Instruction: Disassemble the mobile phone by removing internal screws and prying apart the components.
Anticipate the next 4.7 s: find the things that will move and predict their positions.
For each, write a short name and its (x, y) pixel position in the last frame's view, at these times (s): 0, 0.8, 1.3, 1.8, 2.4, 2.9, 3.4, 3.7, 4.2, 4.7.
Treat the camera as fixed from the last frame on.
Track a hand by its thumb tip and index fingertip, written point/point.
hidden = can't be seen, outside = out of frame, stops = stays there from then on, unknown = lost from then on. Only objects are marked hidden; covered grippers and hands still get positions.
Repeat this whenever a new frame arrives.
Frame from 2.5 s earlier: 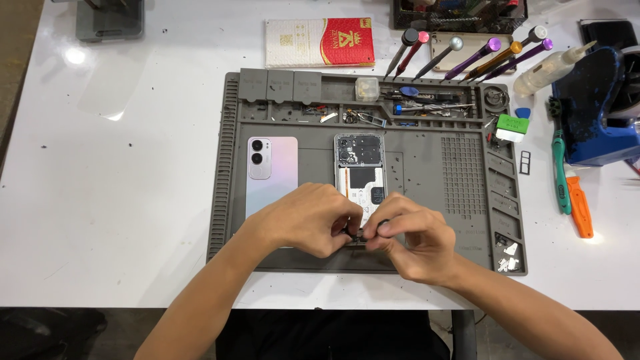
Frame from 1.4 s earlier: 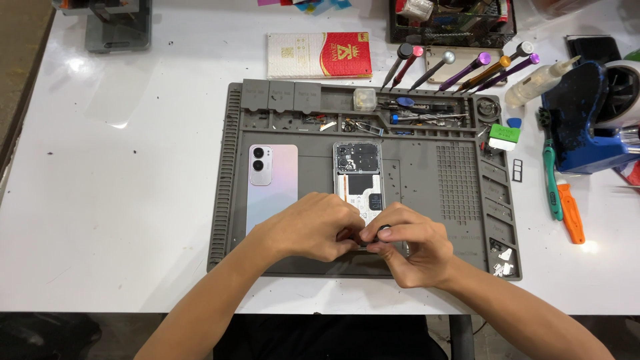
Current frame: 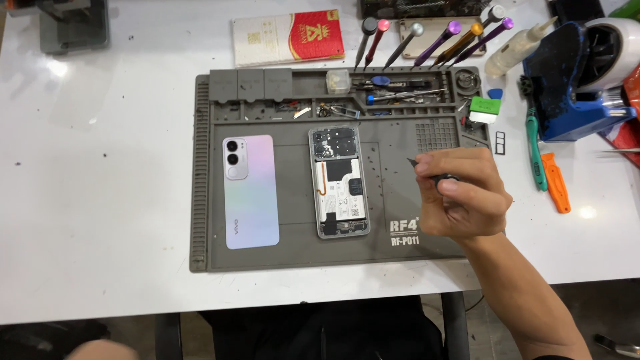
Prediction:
dark gray precision screwdriver: (433, 173) (392, 177) (345, 217) (335, 230) (329, 233) (332, 233) (335, 232) (330, 222) hidden hidden
right hand: (420, 169)/(440, 185) (379, 184)/(409, 177) (338, 228)/(353, 209) (333, 238)/(339, 238) (319, 226)/(326, 233) (332, 242)/(324, 251) (332, 232)/(336, 235) (321, 232)/(325, 226) (319, 255)/(324, 256) (334, 246)/(343, 245)

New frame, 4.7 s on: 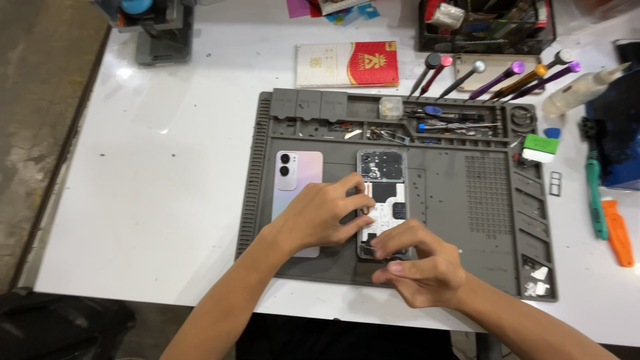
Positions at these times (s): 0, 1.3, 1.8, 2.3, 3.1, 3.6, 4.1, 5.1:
dark gray precision screwdriver: hidden (381, 239) (378, 242) (380, 238) (377, 242) (373, 242) (416, 210) (496, 184)
left hand: (370, 220)/(366, 211) (368, 218)/(366, 210) (365, 216)/(364, 211) (362, 213)/(366, 208) (359, 213)/(361, 211) (358, 213)/(363, 211) (368, 231)/(370, 224) (396, 204)/(409, 204)
right hand: (377, 268)/(391, 268) (372, 244)/(383, 235) (369, 248)/(386, 234) (369, 252)/(385, 236) (371, 247)/(384, 238) (366, 253)/(373, 238) (406, 221)/(450, 191) (471, 190)/(561, 166)

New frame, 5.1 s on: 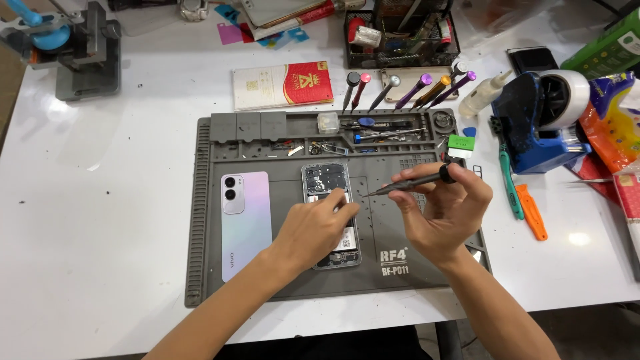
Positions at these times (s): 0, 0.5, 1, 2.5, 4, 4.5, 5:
dark gray precision screwdriver: (413, 183) (346, 230) (329, 244) (327, 267) (328, 218) stops
left hand: (340, 212)/(351, 210) (327, 212)/(326, 211) (322, 216)/(319, 210) (293, 258)/(285, 257) (297, 272)/(292, 270) (324, 274)/(309, 245) (322, 270)/(310, 244)
right hand: (396, 191)/(458, 161) (338, 245)/(367, 208) (324, 257)/(335, 228) (330, 264)/(326, 274) (316, 243)/(336, 190) (326, 241)/(330, 191) (327, 241)/(332, 193)

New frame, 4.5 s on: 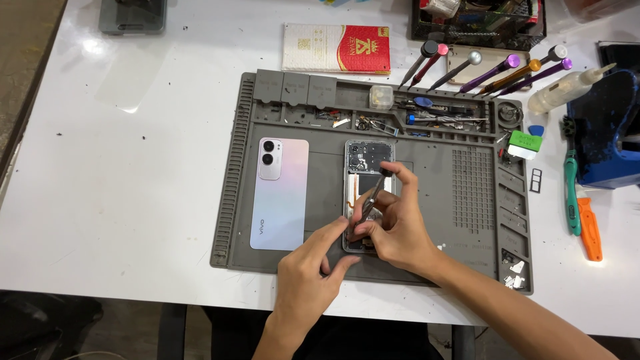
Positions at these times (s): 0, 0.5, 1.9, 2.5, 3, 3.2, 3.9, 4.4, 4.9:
dark gray precision screwdriver: (371, 200) (372, 198) (369, 202) (367, 203) (371, 200) (375, 198) (377, 197) (370, 211) (356, 261)
left hand: (356, 257)/(346, 225) (355, 252)/(348, 224) (353, 253)/(344, 224) (352, 253)/(345, 225) (355, 256)/(346, 236) (355, 251)/(346, 247) (296, 240)/(304, 268) (320, 244)/(327, 238) (325, 244)/(336, 240)
right hand: (364, 223)/(378, 171) (364, 223)/(380, 174) (363, 224)/(376, 174) (365, 223)/(375, 175) (358, 219)/(379, 165) (361, 215)/(389, 158) (363, 215)/(392, 159) (358, 226)/(388, 183) (345, 273)/(358, 283)

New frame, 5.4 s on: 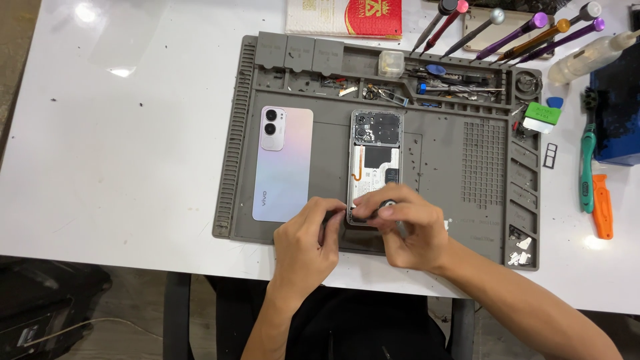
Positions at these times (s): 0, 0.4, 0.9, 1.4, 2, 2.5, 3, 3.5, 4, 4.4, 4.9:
dark gray precision screwdriver: (377, 211) (374, 212) (370, 213) (367, 214) (369, 219) (386, 202) (398, 205) (386, 319) (374, 293) (360, 273) (392, 217)
left hand: (336, 213)/(344, 212) (343, 212)/(346, 212) (337, 213)/(343, 212) (339, 213)/(347, 214) (338, 213)/(347, 214) (346, 224)/(348, 214) (348, 218)/(351, 220) (396, 182)/(390, 184) (389, 138)/(391, 137) (389, 133)/(358, 143) (392, 140)/(353, 92)
right hand: (366, 217)/(379, 215) (377, 229)/(362, 253) (361, 240)/(380, 232) (363, 222)/(380, 205) (368, 221)/(382, 215) (376, 207)/(412, 178) (387, 208)/(435, 186) (374, 312)/(379, 335) (379, 279)/(362, 304) (374, 260)/(350, 281) (401, 198)/(403, 191)

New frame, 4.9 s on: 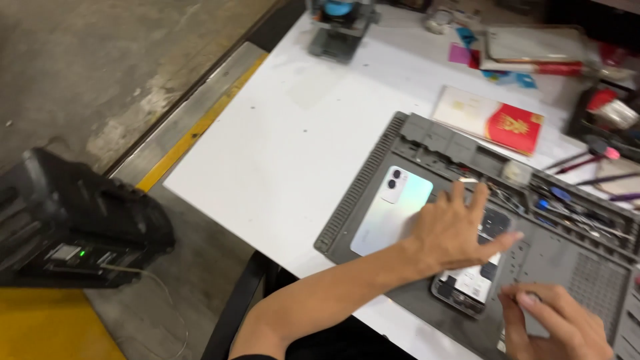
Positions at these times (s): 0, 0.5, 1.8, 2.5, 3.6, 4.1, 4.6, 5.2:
opened smartphone body: (474, 262) (474, 262) (472, 255) (477, 259) (502, 250) (496, 248) (491, 258) (506, 209)
dark gray precision screwdriver: (497, 301) (538, 269) (585, 263) (549, 243) hidden hidden hidden hidden
left hand: (519, 236)/(483, 184) (491, 220)/(485, 187) (523, 238)/(488, 202) (475, 172)/(502, 209) (544, 279)/(537, 209) (530, 272)/(526, 213) (546, 257)/(519, 206) (469, 163)/(493, 224)
right hand: (501, 291)/(511, 284) (528, 271)/(525, 261) (570, 268)/(586, 230) (502, 265)/(508, 230) (527, 260)/(537, 226) (525, 263)/(561, 222) (553, 257)/(556, 253) (548, 253)/(549, 253)

